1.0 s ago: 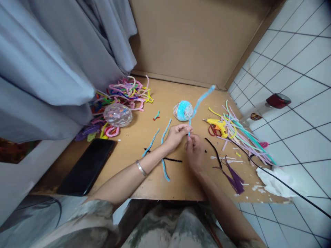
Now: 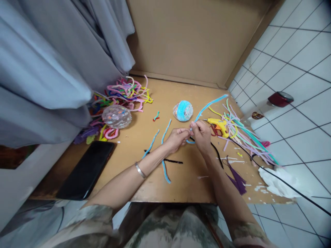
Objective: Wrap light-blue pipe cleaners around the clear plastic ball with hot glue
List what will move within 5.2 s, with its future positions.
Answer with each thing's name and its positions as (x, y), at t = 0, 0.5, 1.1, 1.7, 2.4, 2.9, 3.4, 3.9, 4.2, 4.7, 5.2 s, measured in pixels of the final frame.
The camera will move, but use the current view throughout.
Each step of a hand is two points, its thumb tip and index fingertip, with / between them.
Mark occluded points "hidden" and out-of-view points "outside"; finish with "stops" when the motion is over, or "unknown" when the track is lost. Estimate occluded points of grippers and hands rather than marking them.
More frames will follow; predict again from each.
long light-blue pipe cleaner: (197, 118) (202, 119) (202, 121) (202, 121) (206, 129) (189, 133) (180, 138) (183, 142) (194, 139) (197, 133) (195, 134)
left hand: (193, 131)/(192, 136) (197, 130)/(196, 136) (192, 133)/(196, 136) (197, 137)/(196, 146) (213, 163)/(207, 172) (191, 127)/(190, 130) (183, 120)/(181, 122) (174, 117)/(172, 118) (183, 120)/(181, 124) (197, 139)/(195, 136) (199, 140)/(194, 140)
right hand: (193, 123)/(191, 131) (197, 123)/(195, 131) (197, 124)/(194, 132) (199, 122)/(195, 128) (206, 119)/(206, 129) (187, 132)/(191, 141) (179, 139)/(186, 148) (182, 142)/(190, 150) (195, 135)/(193, 143) (197, 129)/(192, 135) (201, 126)/(193, 132)

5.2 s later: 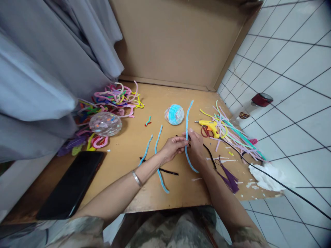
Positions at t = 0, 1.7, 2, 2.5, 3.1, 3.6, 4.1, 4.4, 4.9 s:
long light-blue pipe cleaner: (187, 136) (182, 129) (182, 128) (182, 127) (181, 127) (176, 124) (175, 124) (175, 123) (180, 124)
red-handled scissors: (207, 132) (210, 131) (204, 136) (207, 133) (211, 125) (192, 130) (192, 132) (192, 134) (189, 136)
left hand: (190, 142)/(187, 143) (187, 138)/(183, 138) (187, 138)/(183, 138) (186, 138)/(183, 139) (186, 136)/(182, 139) (182, 132)/(178, 133) (181, 131)/(178, 133) (180, 131)/(178, 133) (183, 135)/(181, 133)
right hand: (192, 129)/(185, 135) (204, 131)/(210, 127) (201, 136)/(205, 132) (204, 131)/(206, 131) (213, 119)/(210, 124) (185, 139)/(190, 127) (191, 134)/(191, 130) (190, 136)/(192, 132) (188, 137)/(191, 134)

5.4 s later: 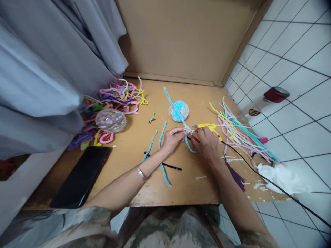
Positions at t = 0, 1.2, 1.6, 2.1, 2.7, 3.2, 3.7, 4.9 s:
long light-blue pipe cleaner: (184, 122) (182, 124) (184, 120) (184, 127) (185, 126) (184, 126) (190, 131) (211, 130)
red-handled scissors: (192, 134) (192, 135) (193, 135) (217, 128) (194, 137) (193, 138) (210, 131) (210, 131)
yellow hot glue gun: (210, 128) (210, 128) (210, 128) (210, 128) (210, 128) (210, 128) (212, 129) (225, 117)
left hand: (189, 133)/(186, 132) (190, 134)/(186, 132) (189, 132)/(186, 132) (191, 136)/(188, 135) (187, 134)/(185, 134) (189, 135)/(186, 136) (193, 143)/(192, 145) (205, 137)/(208, 139)
right hand: (192, 135)/(196, 133) (193, 136)/(196, 139) (189, 136)/(193, 142) (206, 125)/(207, 135) (195, 140)/(198, 140) (194, 140)/(196, 143) (208, 133)/(212, 133) (225, 126)/(229, 123)

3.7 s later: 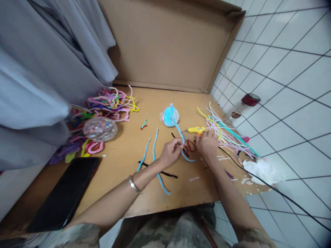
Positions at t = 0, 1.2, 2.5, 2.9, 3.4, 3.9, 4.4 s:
long light-blue pipe cleaner: (180, 134) (200, 132) (194, 135) (184, 128) (186, 129) (185, 130) (187, 132)
yellow hot glue gun: (200, 131) (211, 120) (201, 127) stops
left hand: (184, 146)/(184, 147) (195, 139)/(198, 141) (192, 143)/(191, 144) (187, 132)/(185, 135) (186, 134)/(183, 138) (185, 136)/(185, 140) (185, 140)/(183, 146)
right hand: (198, 136)/(202, 136) (212, 128)/(215, 125) (203, 130)/(201, 129) (184, 130)/(184, 131) stops

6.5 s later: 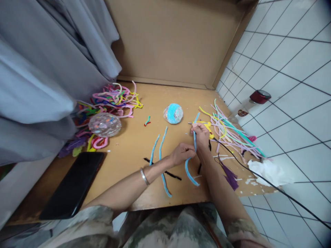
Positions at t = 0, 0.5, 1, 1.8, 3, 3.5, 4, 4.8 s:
long light-blue pipe cleaner: (195, 149) (195, 157) (183, 122) (180, 127) (164, 120) (164, 131) (162, 121) (147, 109)
left hand: (195, 153)/(187, 157) (199, 153)/(189, 159) (186, 124)/(187, 128) (183, 128)/(184, 133) (169, 117)/(166, 123) (160, 112)/(159, 121) (168, 119)/(169, 124) (147, 115)/(148, 117)
right hand: (194, 124)/(194, 127) (201, 116)/(196, 120) (182, 134)/(182, 141) (185, 163)/(181, 169) (180, 144)/(178, 147) (177, 154)/(173, 159) (168, 138)/(167, 143) (174, 134)/(170, 139)

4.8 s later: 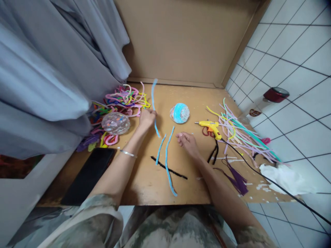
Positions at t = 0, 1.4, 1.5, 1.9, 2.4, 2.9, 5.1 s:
long light-blue pipe cleaner: (154, 109) (149, 116) stops
short light-blue pipe cleaner: (160, 149) (166, 131) (164, 129) (159, 110) (158, 113) (157, 115) (152, 124)
light-blue pipe cleaner: (167, 161) (167, 156) (170, 152) (175, 147) (178, 144) (173, 146) (202, 123)
left hand: (154, 114)/(155, 116) (166, 124)/(165, 127) (164, 120)/(163, 123) (158, 113)/(158, 111) (163, 115)/(165, 123) (153, 118)/(153, 119) (179, 143)/(175, 144)
right hand: (179, 133)/(176, 139) (167, 150)/(167, 141) (170, 149)/(167, 140) (176, 148)/(171, 141) (176, 142)/(175, 136) (172, 144)/(169, 138) (198, 116)/(192, 123)

